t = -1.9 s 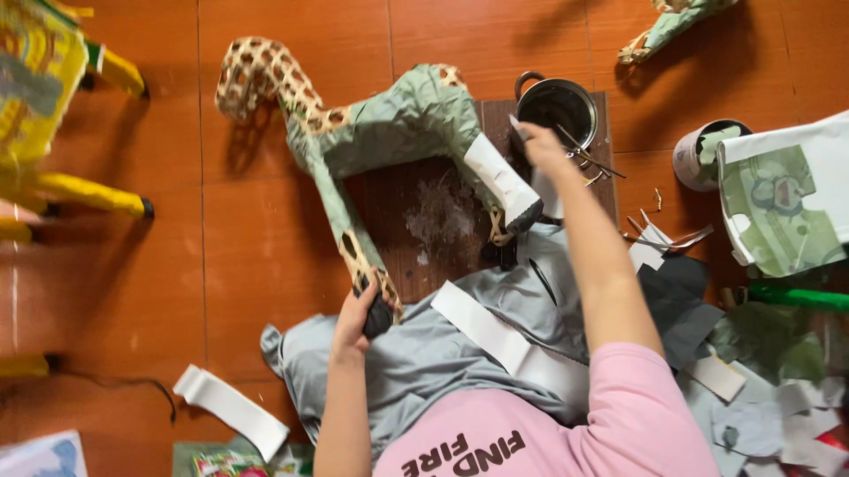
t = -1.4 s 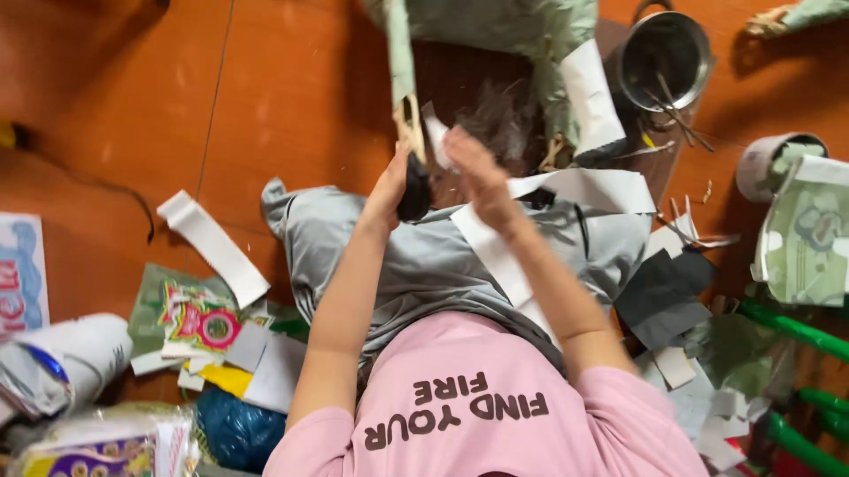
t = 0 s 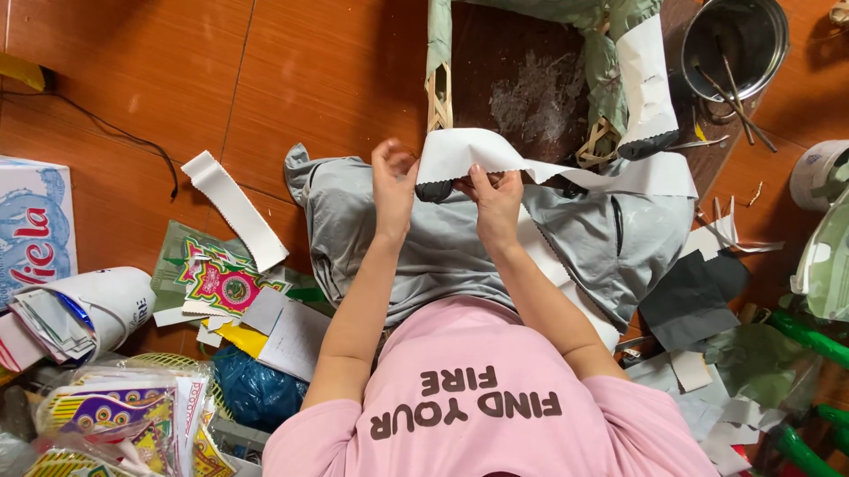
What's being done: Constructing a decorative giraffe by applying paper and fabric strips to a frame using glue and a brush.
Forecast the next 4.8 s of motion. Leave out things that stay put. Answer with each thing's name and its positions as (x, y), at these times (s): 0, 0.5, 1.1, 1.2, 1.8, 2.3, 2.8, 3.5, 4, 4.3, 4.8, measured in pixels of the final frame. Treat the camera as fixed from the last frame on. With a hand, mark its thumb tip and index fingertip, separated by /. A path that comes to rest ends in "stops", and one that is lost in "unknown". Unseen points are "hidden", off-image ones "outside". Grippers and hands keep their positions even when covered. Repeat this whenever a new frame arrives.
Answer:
paper-covered bamboo giraffe frame: (531, 13) (533, 15) (540, 5) (539, 3) outside outside outside outside outside outside outside
white paper strip with zigzag edge: (544, 170) (546, 160) (552, 177) (538, 172) (386, 56) (486, 70) (440, 64) (388, 75) outside (469, 111) (467, 108)
left hand: (417, 160)/(407, 148) (461, 171)/(437, 140) (451, 159)/(429, 122) (439, 153)/(432, 129) (398, 68)/(369, 21) (435, 130)/(410, 95) (437, 141)/(407, 112) (413, 128)/(339, 82) (506, 53)/(555, 2) (424, 113)/(380, 77) (430, 129)/(396, 96)
right hand: (473, 165)/(471, 155) (472, 168)/(474, 161) (435, 128)/(434, 160) (430, 122)/(422, 149) (427, 144)/(448, 104) (460, 137)/(455, 150) (457, 130)/(445, 143) (416, 99)/(407, 102) (424, 134)/(425, 116) (446, 112)/(443, 126) (433, 98)/(419, 105)

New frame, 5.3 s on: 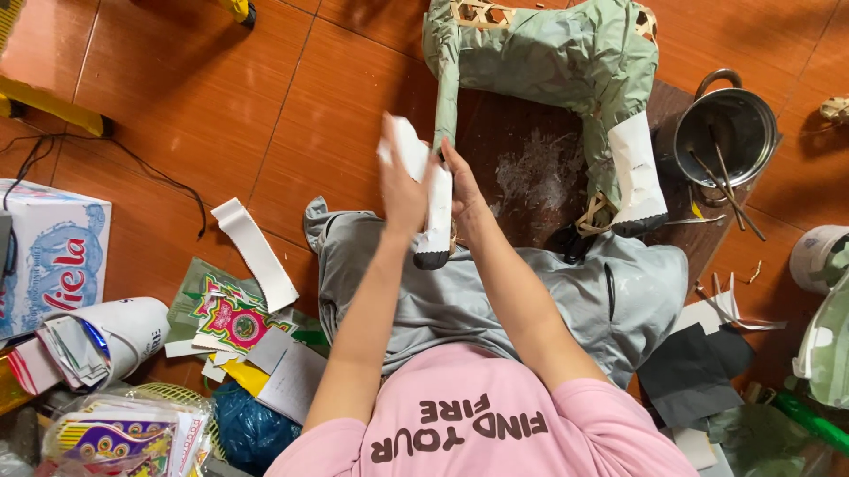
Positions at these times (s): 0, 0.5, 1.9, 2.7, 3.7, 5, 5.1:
paper-covered bamboo giraffe frame: (537, 64) (538, 58) (532, 57) (514, 56) (491, 69) (467, 71) (468, 66)
white paper strip with zigzag edge: (427, 179) (435, 195) (433, 191) (422, 192) (423, 215) (411, 209) (410, 210)
glue brush: (727, 196) (727, 196) (727, 196) (727, 196) (727, 196) (664, 174) (646, 194)
left hand: (432, 158)/(389, 119) (502, 114)/(466, 42) (400, 109)/(352, 60) (441, 132)/(426, 128) (405, 113)/(371, 76) (402, 103)/(405, 91) (404, 109)/(402, 84)
right hand: (446, 137)/(427, 148) (461, 145)/(452, 147) (439, 117)/(418, 136) (454, 133)/(449, 139) (424, 104)/(400, 112) (698, 194)/(700, 190) (676, 201)/(677, 198)

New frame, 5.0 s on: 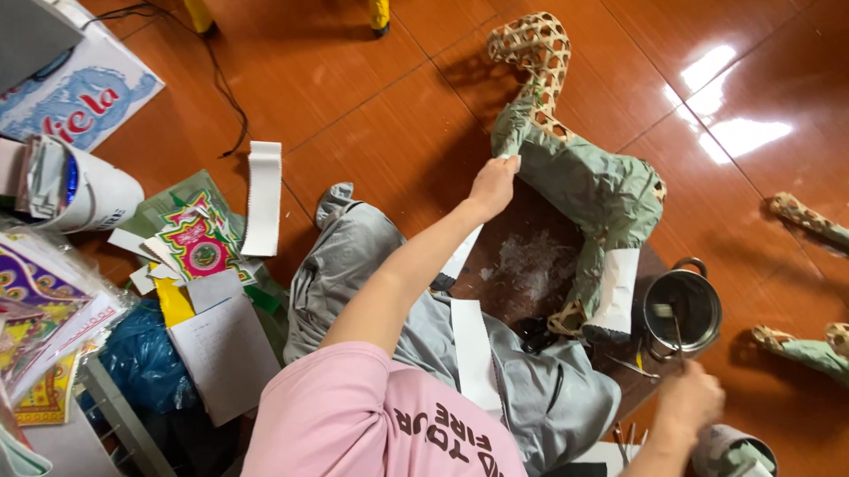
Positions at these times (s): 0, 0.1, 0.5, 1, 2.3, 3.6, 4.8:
paper-covered bamboo giraffe frame: (570, 179) (574, 176) (567, 179) (590, 190) (606, 194) (601, 177) (613, 174)
white paper strip with zigzag edge: (464, 249) (463, 249) (456, 255) (477, 241) (483, 243) (475, 234) (554, 170)
glue brush: (674, 331) (654, 340) (640, 331) (573, 218) (705, 363) stops
left hand: (511, 171)/(516, 165) (510, 176)/(519, 159) (509, 173)/(515, 159) (501, 168)/(513, 159) (512, 157)/(527, 157) (527, 190)/(511, 164) (484, 238)/(491, 232)
right hand: (680, 368)/(682, 366) (661, 364)/(662, 363) (642, 353)/(634, 350) (575, 252)/(580, 240) (540, 204)/(544, 207) (507, 178)/(494, 185) (553, 178)/(532, 178)

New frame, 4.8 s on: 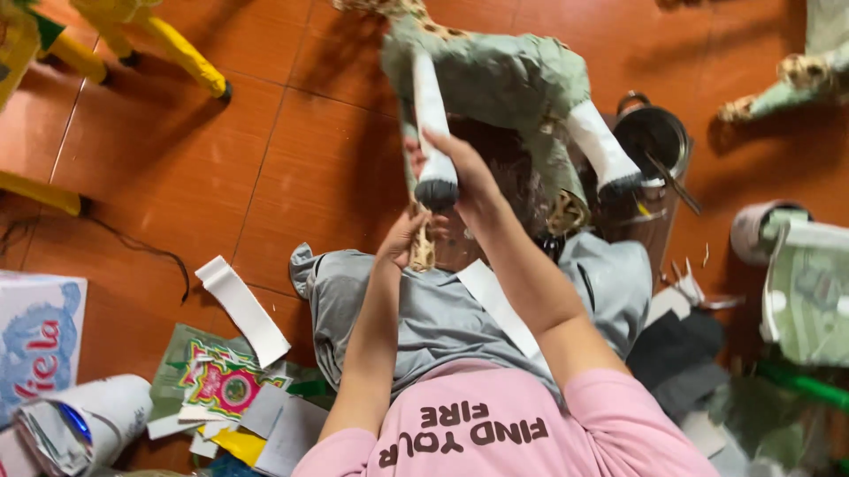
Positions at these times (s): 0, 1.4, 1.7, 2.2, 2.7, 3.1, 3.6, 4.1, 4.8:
paper-covered bamboo giraffe frame: (484, 80) (389, 110) (375, 107) (375, 107) (375, 107) (383, 86) (398, 73) (394, 78) (379, 108)
white paper strip with zigzag edge: (431, 117) (456, 195) (456, 195) (456, 195) (456, 195) (456, 195) (456, 195) (456, 195) hidden
black paper sheet: (670, 360) (691, 371) (712, 319) (521, 260) (446, 260) (456, 262) (465, 256) (461, 262) (461, 235)
left hand: (426, 212)/(429, 201) (378, 231)/(387, 227) (437, 285)/(441, 288) (477, 270)/(484, 265) (417, 261)/(425, 254) (442, 238)/(446, 233) (455, 232)/(444, 224) (454, 233)/(448, 226) (422, 247)/(440, 243)
right hand: (426, 133)/(411, 145) (690, 400)/(688, 402) (691, 334)/(693, 330) (500, 313)/(490, 314) (481, 276)/(491, 249) (448, 165)/(468, 156) (459, 149)/(477, 103) (458, 152)/(474, 105) (509, 255)/(515, 235)

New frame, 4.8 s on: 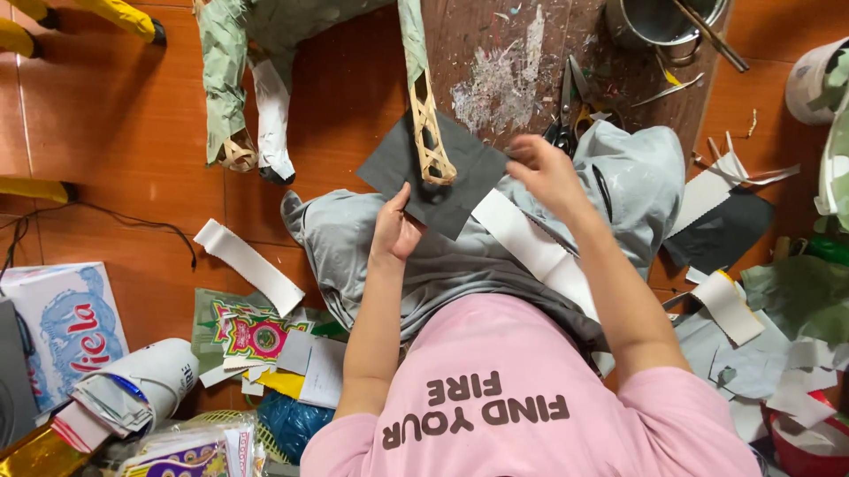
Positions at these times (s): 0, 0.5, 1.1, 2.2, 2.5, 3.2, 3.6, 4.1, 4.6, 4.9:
paper-covered bamboo giraffe frame: (312, 20) (309, 9) (302, 15) (301, 30) (301, 23) (272, 59) outside outside outside outside
black paper sheet: (435, 172) (415, 170) (420, 149) (434, 160) (424, 162) (421, 165) (421, 174) (419, 180) (414, 164) (418, 177)
white paper strip with zigzag edge: (533, 249) (533, 249) (533, 249) (533, 249) (533, 249) (533, 249) (484, 212) (582, 233) (740, 28) (706, 107)
left hand: (405, 183)/(425, 174) (423, 193)/(423, 176) (419, 141)/(412, 138) (437, 137)/(424, 117) (433, 133)/(422, 114) (433, 131)/(424, 125) (433, 135)/(424, 132) (431, 148)/(426, 144) (416, 147)/(423, 123) (422, 154)/(423, 142)
right hand: (503, 177)/(510, 150) (447, 163)/(451, 156) (434, 140)/(440, 138) (442, 158)/(450, 156) (442, 152)/(439, 135) (464, 158)/(460, 148) (490, 204)/(503, 204) (565, 207)/(556, 191) outside outside

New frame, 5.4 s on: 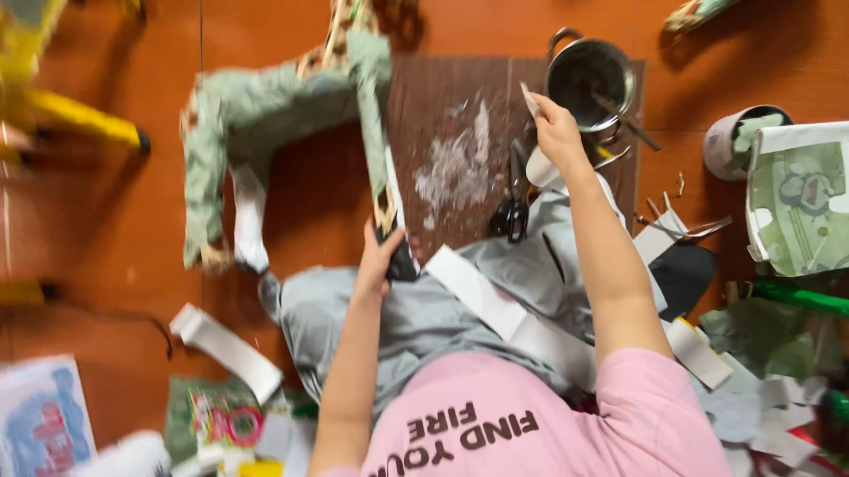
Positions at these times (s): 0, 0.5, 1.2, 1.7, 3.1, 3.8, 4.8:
paper-covered bamboo giraffe frame: (292, 103) (295, 124) (288, 135) (290, 135) (302, 121) (310, 115) (323, 113)
black paper sheet: (399, 258) (406, 264) (414, 260) (419, 261) (420, 271) (414, 268) (427, 278)
white paper strip with zigzag edge: (547, 170) (483, 189) (483, 190) (496, 184) (337, 194) (415, 182) (406, 220)
left hand: (401, 231)/(382, 211) (375, 233)/(388, 237) (378, 229)/(390, 237) (401, 234)/(393, 219) (356, 158)/(332, 133) (424, 222)/(402, 198) (441, 249)/(405, 207)
right hand: (539, 115)/(529, 99) (415, 256)/(389, 239) (440, 224)/(437, 229) (436, 223)/(436, 229) (401, 219)/(424, 184) (432, 209)/(432, 218) (406, 216)/(405, 219)

